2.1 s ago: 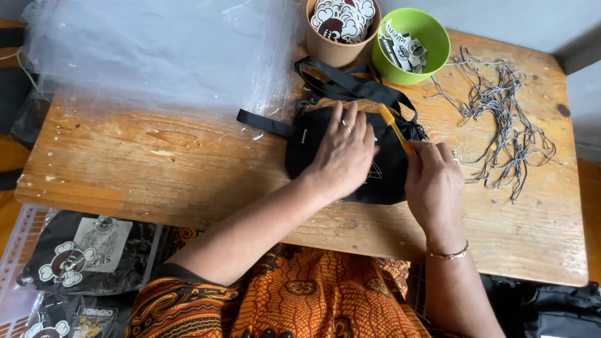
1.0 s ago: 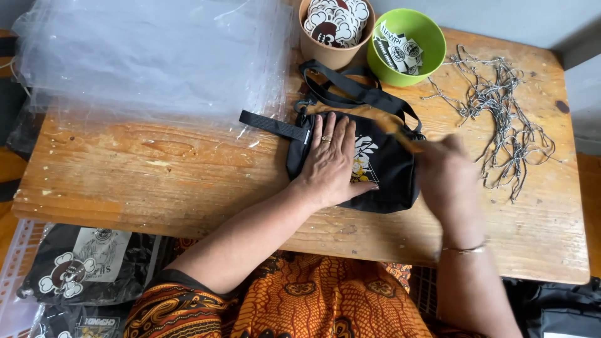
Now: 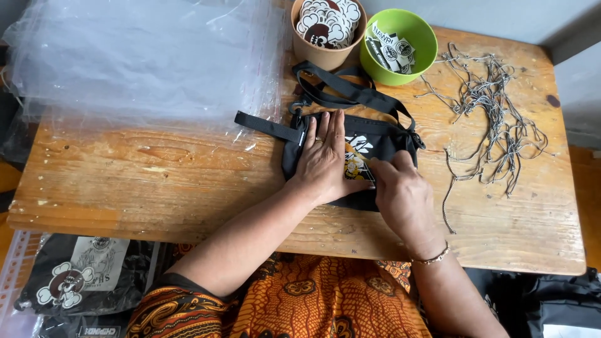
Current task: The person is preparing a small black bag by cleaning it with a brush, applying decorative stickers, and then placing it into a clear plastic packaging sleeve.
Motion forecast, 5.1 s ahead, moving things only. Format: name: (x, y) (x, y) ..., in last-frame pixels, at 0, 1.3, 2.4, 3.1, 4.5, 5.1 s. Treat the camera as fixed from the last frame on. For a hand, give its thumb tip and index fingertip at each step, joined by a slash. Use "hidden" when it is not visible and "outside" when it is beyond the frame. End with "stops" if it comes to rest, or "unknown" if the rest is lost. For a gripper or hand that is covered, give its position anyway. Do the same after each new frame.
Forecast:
orange toothbrush: (366, 164) (398, 181) (370, 146) (387, 162) (360, 188) (399, 163)
left hand: (372, 188)/(342, 112) (356, 137)/(341, 113) (340, 123)/(342, 105) (370, 162)/(347, 120) (367, 148)/(357, 125) (356, 150)/(359, 123)
right hand: (379, 172)/(371, 164) (414, 193)/(404, 186) (370, 147)/(371, 146) (390, 174)/(393, 154) (366, 207)/(352, 183) (405, 185)/(400, 162)

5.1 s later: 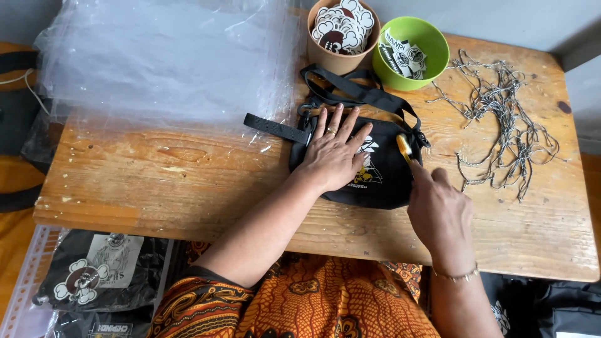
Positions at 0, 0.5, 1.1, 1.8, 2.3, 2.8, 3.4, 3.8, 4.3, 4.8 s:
orange toothbrush: (411, 165) (404, 154) (356, 204) (356, 191) (380, 167) (363, 158) (367, 145) (376, 142) (371, 155) (407, 158)
left hand: (368, 153)/(371, 126) (370, 155)/(372, 127) (371, 141)/(369, 123) (370, 129)/(359, 116) (368, 127)/(357, 110) (370, 133)/(356, 107) (351, 126)/(348, 96) (354, 126)/(352, 96) (367, 136)/(365, 114) (368, 150)/(361, 127)
right hand: (417, 187)/(412, 165) (415, 178)/(405, 151) (371, 225)/(349, 194) (359, 209)/(340, 192) (387, 181)/(373, 165) (363, 172)/(359, 160) (365, 151)/(360, 139) (372, 149)/(373, 140) (369, 166)/(373, 152) (406, 172)/(412, 157)

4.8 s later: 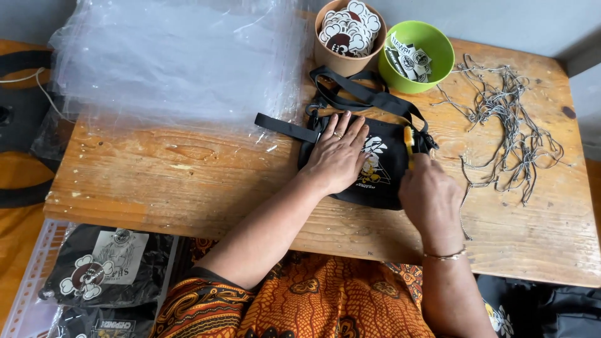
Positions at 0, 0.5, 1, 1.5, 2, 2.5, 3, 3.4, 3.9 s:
orange toothbrush: (411, 161) (394, 180) (379, 177) (374, 166) (398, 135) (402, 132) (355, 164) (365, 186) (403, 141)
left hand: (372, 152)/(366, 129) (375, 136)/(358, 119) (374, 132)/(356, 117) (375, 130)/(358, 117) (374, 131)/(359, 116) (375, 148)/(361, 120) (357, 112)/(349, 95) (377, 131)/(361, 102) (375, 159)/(367, 122)
right hand: (410, 174)/(416, 159) (403, 201)/(394, 185) (391, 196)/(379, 178) (380, 177)/(374, 175) (407, 156)/(404, 149) (410, 150)/(408, 146) (357, 168)/(355, 161) (368, 189)/(360, 180) (409, 161)/(408, 156)

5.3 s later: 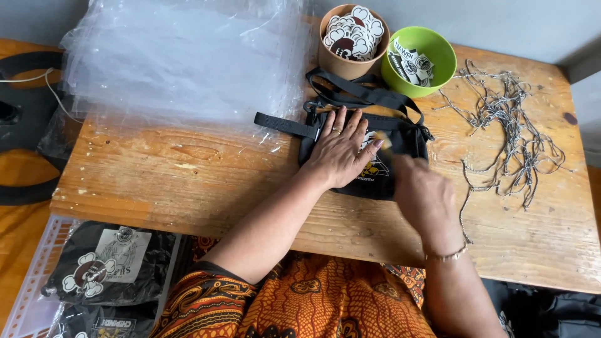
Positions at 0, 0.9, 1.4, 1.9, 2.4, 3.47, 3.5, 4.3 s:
orange toothbrush: (393, 156) (412, 167) (422, 173) (370, 168) hidden (369, 192) (372, 193) (392, 151)
left hand: (383, 140)/(365, 122) (357, 122)/(357, 104) (371, 131)/(361, 116) (380, 136)/(366, 116) (380, 141)/(366, 111) (355, 120)/(354, 109) (357, 121)/(355, 110) (377, 136)/(359, 118)
right hand: (400, 176)/(393, 169) (344, 177)/(345, 177) (432, 189)/(429, 171) (365, 182)/(360, 175) (368, 169)/(369, 162) (372, 199)/(363, 189) (377, 201)/(368, 189) (392, 164)/(388, 155)

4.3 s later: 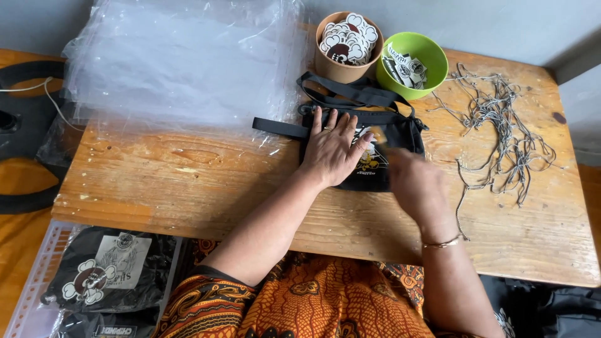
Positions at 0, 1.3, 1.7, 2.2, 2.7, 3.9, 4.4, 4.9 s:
orange toothbrush: (389, 152) (397, 139) (399, 154) (404, 158) (404, 156) (405, 153) (383, 201) (402, 191)
left hand: (374, 137)/(355, 121) (368, 155)/(353, 124) (366, 156)/(361, 126) (368, 155)/(362, 128) (368, 155)/(358, 126) (377, 167)/(363, 128) (377, 151)/(364, 125) (372, 153)/(364, 126)
right hand: (388, 165)/(385, 156) (399, 155)/(399, 142) (406, 171)/(402, 157) (411, 176)/(406, 157) (412, 179)/(406, 155) (413, 172)/(407, 154) (390, 214)/(375, 192) (415, 205)/(398, 185)

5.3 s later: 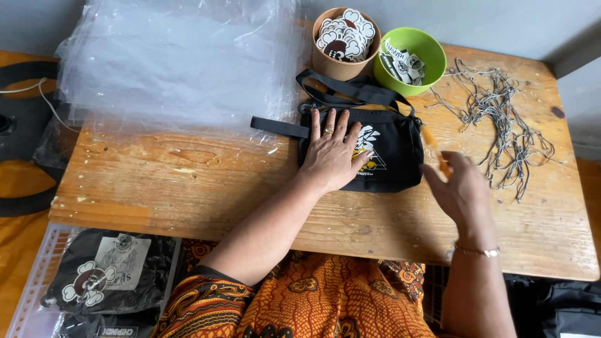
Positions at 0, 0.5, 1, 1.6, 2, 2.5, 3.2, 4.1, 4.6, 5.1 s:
small black bag with straps: (361, 150) (408, 168) (385, 174) (360, 172) (362, 165) (365, 171) (362, 168) (357, 159) stops
orange toothbrush: (443, 164) (505, 161) (324, 190) (408, 123) (406, 118) (368, 123) (401, 114) (353, 150) (363, 162) (382, 159)
left hand: (372, 152)/(359, 122) (409, 151)/(400, 149) (371, 135)/(355, 111) (325, 130)/(323, 98) (371, 182)/(369, 145) (381, 196)/(375, 156) (381, 193)/(376, 149) (353, 171)/(343, 110) (361, 170)/(347, 121) (353, 144)/(347, 117)
right hand: (422, 167)/(441, 158) (456, 184)/(465, 141) (322, 198)/(319, 172) (387, 129)/(407, 121) (396, 122)/(409, 116) (359, 132)/(375, 122) (391, 115)/(398, 105) (354, 161)/(354, 155) (364, 174)/(365, 167) (383, 179)/(380, 156)

